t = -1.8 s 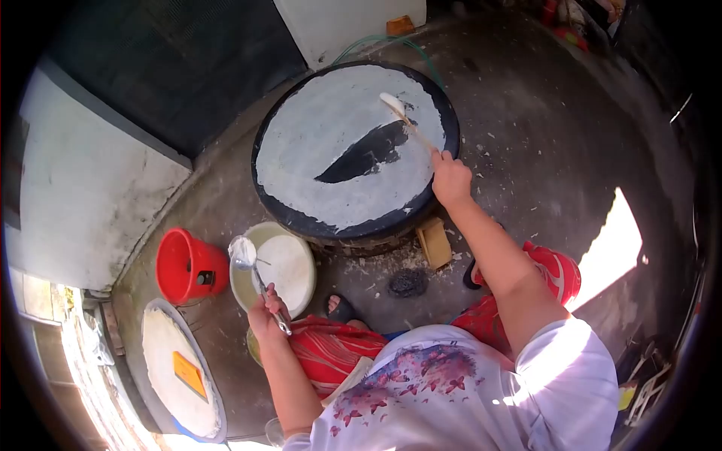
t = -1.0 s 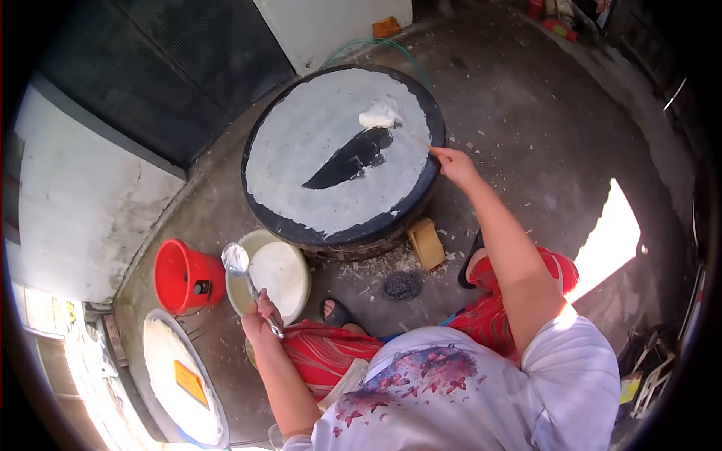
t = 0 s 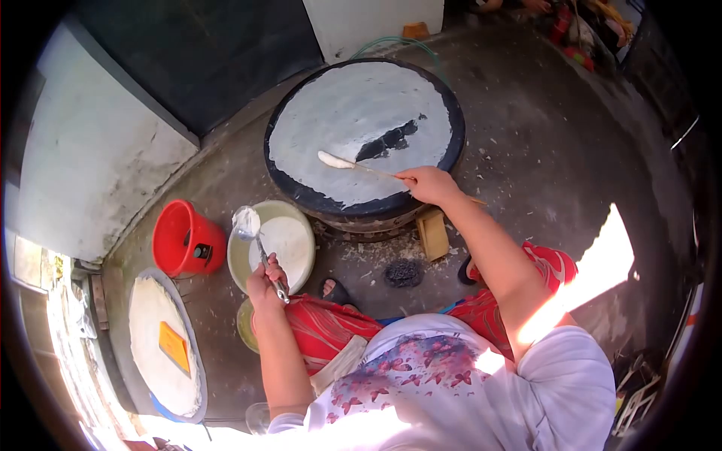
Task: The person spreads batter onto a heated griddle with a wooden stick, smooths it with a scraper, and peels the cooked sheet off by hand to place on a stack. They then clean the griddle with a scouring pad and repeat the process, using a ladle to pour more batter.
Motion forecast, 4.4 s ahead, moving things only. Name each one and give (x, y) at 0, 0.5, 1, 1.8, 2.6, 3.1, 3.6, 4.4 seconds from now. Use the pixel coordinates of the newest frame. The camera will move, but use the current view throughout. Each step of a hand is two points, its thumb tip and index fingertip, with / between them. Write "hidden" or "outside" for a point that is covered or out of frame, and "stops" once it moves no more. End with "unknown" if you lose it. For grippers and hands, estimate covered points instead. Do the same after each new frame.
wooden spreading stick: (384, 174) (393, 173) (417, 165) (447, 163) (431, 186) (416, 189) (430, 163) (381, 209)
metal ladle: (262, 250) (261, 252) (260, 254) (258, 258) (223, 229) (343, 194) (324, 192) (279, 266)
left hand: (259, 262)/(271, 255) (258, 264)/(271, 257) (258, 264)/(270, 258) (256, 266)/(269, 259) (239, 272)/(252, 250) (350, 224)/(357, 229) (311, 228)/(334, 210) (263, 288)/(275, 282)
right hand: (408, 180)/(400, 174) (421, 210)/(412, 189) (435, 211)/(435, 184) (472, 182)/(466, 177) (455, 204)/(448, 197) (433, 220)/(429, 209) (442, 195)/(441, 186) (414, 245)/(408, 217)

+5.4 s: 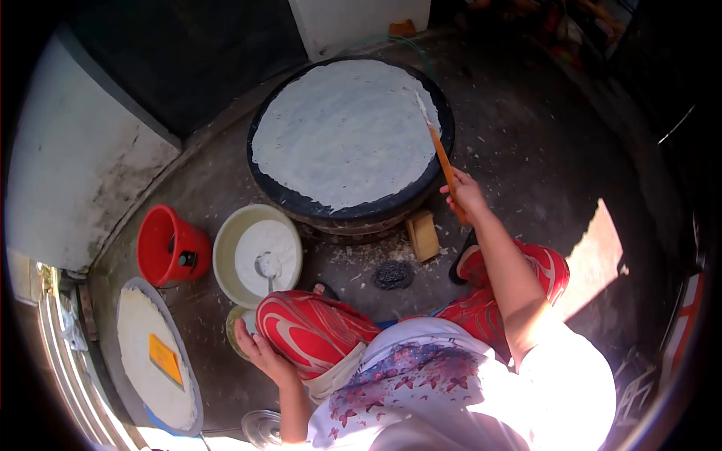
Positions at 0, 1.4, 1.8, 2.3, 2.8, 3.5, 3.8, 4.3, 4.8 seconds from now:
wooden spreading stick: (440, 152) (427, 137) (407, 124) (422, 127) (311, 196) (252, 307) (257, 313) (248, 309) (249, 309)
green plastic spoon: hidden hidden hidden hidden (253, 325) (269, 331) (269, 333) (268, 338) (266, 339)
left hand: (253, 336)/(240, 321) (265, 324)/(246, 310) (271, 321)/(251, 306) (271, 325)/(252, 308) (251, 323)/(236, 318) (275, 354)/(282, 357) (273, 350)/(282, 352) (273, 355)/(281, 356) (270, 363)/(277, 366)
right hand: (454, 179)/(450, 167) (443, 166)/(440, 155) (421, 150)/(416, 142) (440, 155)/(431, 146) (370, 231)/(358, 210) (261, 295)/(260, 296) (264, 299)/(261, 298) (261, 291)/(253, 294) (265, 293)/(253, 296)

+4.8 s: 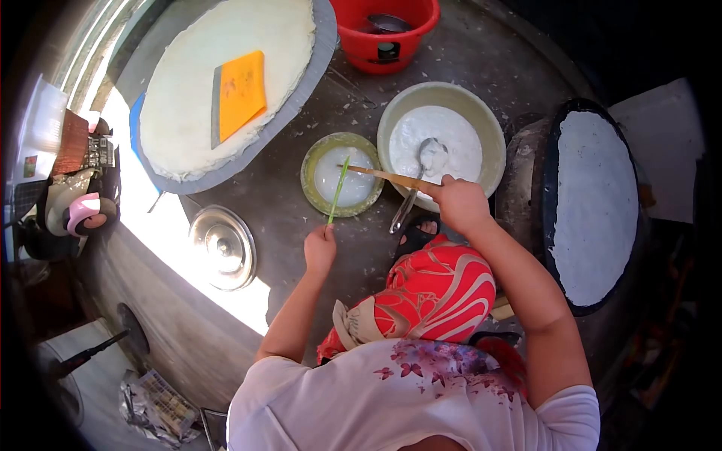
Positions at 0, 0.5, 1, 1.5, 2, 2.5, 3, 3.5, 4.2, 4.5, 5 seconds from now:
wooden spreading stick: (395, 178) (491, 156) (495, 191) stops
orange scraper: (239, 97) (239, 97) (240, 85) (219, 75) (572, 302) (620, 304) (645, 259) (651, 204) (597, 97) (550, 202) (602, 250)
left hand: (329, 226)/(327, 233) (352, 206)/(337, 185) (268, 103)/(237, 107) (197, 77)/(187, 81) (556, 331)/(597, 321) (517, 290)/(528, 258) (559, 264)/(567, 231) (552, 237)/(552, 208) (557, 235)/(544, 200) (553, 257)/(540, 220) (503, 291)/(513, 259)
right hand: (443, 207)/(428, 188) (496, 218)/(498, 201) (472, 263)/(476, 247) (503, 289)/(505, 275) (570, 323)/(585, 318) (619, 310)/(630, 315) (647, 267)/(654, 269) (654, 213)/(661, 208) (610, 102)/(606, 82) (559, 181)/(547, 174) (608, 266)/(612, 260)

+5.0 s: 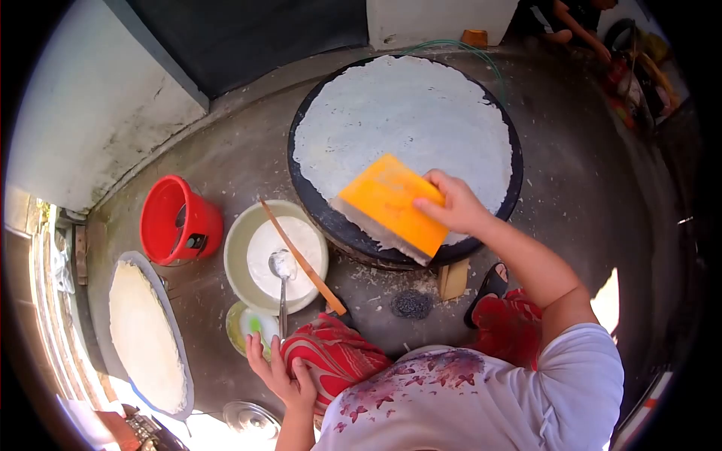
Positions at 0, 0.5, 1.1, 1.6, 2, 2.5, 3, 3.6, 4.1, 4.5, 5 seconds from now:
orange scraper: (391, 207) (531, 188) (425, 317) (449, 309) (380, 279) (309, 231) (400, 262) (423, 325) (416, 332) (422, 330) (427, 323)
thin round pancake sheet: (403, 141) (403, 141) (403, 141) (403, 141) (403, 141) (403, 141) (403, 141) (403, 141) (411, 146) (425, 131) (449, 139)
left hand: (294, 359)/(276, 339) (294, 361)/(281, 344) (338, 354)/(312, 332) (339, 344)/(341, 332) (352, 374)/(355, 360) (333, 380)/(333, 365) outside (414, 423)/(431, 420) (385, 226)/(389, 220) (406, 159)/(407, 156) (395, 189)/(409, 175)
right hand: (418, 203)/(423, 188) (539, 190)/(550, 184) (448, 326)/(455, 307) (468, 323)/(473, 306) (409, 290)/(396, 281) (335, 247)/(332, 239) (423, 280)/(416, 265) (442, 331)/(430, 320) (447, 332)/(440, 325) (452, 331)/(447, 325) (457, 325)/(453, 320)

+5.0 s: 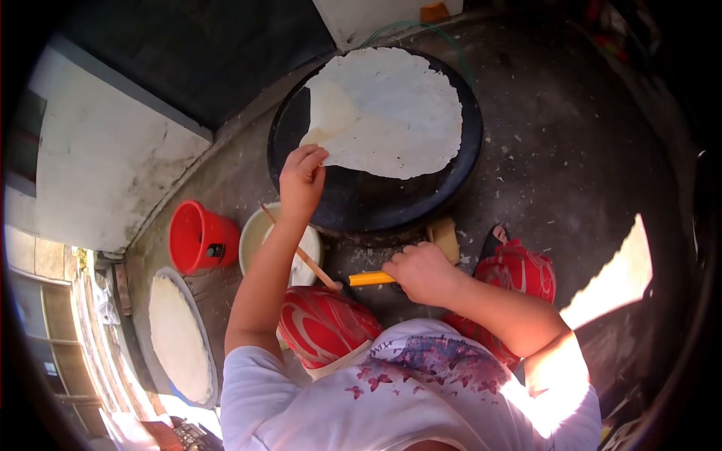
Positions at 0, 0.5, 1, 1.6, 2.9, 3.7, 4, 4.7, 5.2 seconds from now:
orange scraper: (371, 278) (371, 283) (386, 180) (480, 115) (529, 135) (374, 170) (251, 168) (149, 318) (244, 248)
thin round pancake sheet: (384, 113) (385, 126) (381, 98) (377, 87) (371, 147) (276, 173) (188, 230) (134, 344) (184, 340)
left hand: (318, 165)/(323, 151) (368, 207)/(378, 191) (336, 120)/(337, 115) (318, 124)/(329, 115) (331, 215)/(310, 185) (181, 145)/(186, 140) (87, 237)/(90, 227) (122, 393)/(116, 388) (202, 393)/(197, 385)
right hand: (404, 280)/(398, 274) (399, 283)/(395, 277) (404, 189)/(397, 182) (498, 128)/(492, 113) (541, 144)/(540, 138) (355, 124)/(350, 86) (208, 130)/(196, 103) (110, 301)/(102, 297) (206, 223)/(195, 211)

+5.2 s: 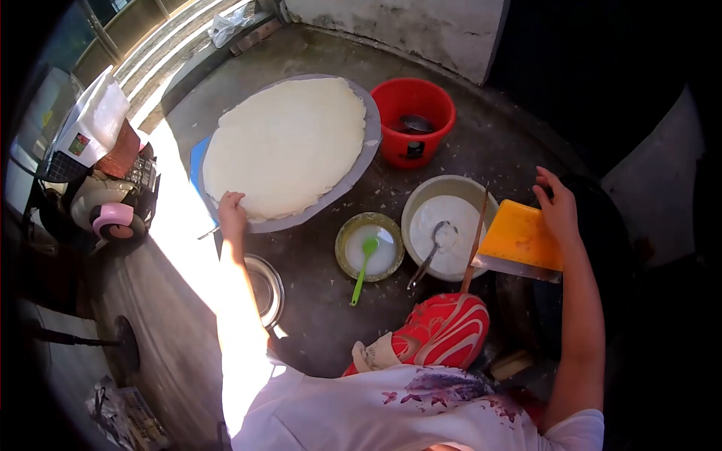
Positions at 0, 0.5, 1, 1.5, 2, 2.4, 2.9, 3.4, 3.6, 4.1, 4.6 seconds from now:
wooden spreading stick: (475, 246) (475, 246) (475, 246) (475, 246) (475, 246) (475, 246) (475, 245) (528, 227) (601, 298) (512, 309) (512, 276)
green plastic spoon: (363, 269) (363, 269) (363, 269) (363, 269) (363, 269) (363, 269) (363, 269) (363, 269) (363, 269) (363, 269) (370, 255)
orange scraper: (521, 240) (550, 278) (548, 295) (553, 301) (521, 255) (466, 205) (303, 167) (307, 171) stops
left hand: (236, 206)/(242, 194) (290, 196)/(277, 181) (363, 170)/(350, 150) (402, 157)/(401, 154) (422, 424)/(455, 424) (453, 243)/(448, 229) (294, 178)/(299, 177) (373, 249)/(372, 242) (380, 267)/(380, 260) (413, 279)/(412, 270) (372, 285)/(364, 267)
right hand: (538, 190)/(540, 168) (564, 249)/(559, 247) (553, 264)/(547, 262) (561, 275)/(550, 276) (541, 251)/(524, 251) (493, 224)/(481, 213) (461, 281)/(478, 275) (534, 280)/(541, 266) (578, 325)/(592, 315) (508, 371)/(521, 348) (528, 332)/(533, 310)

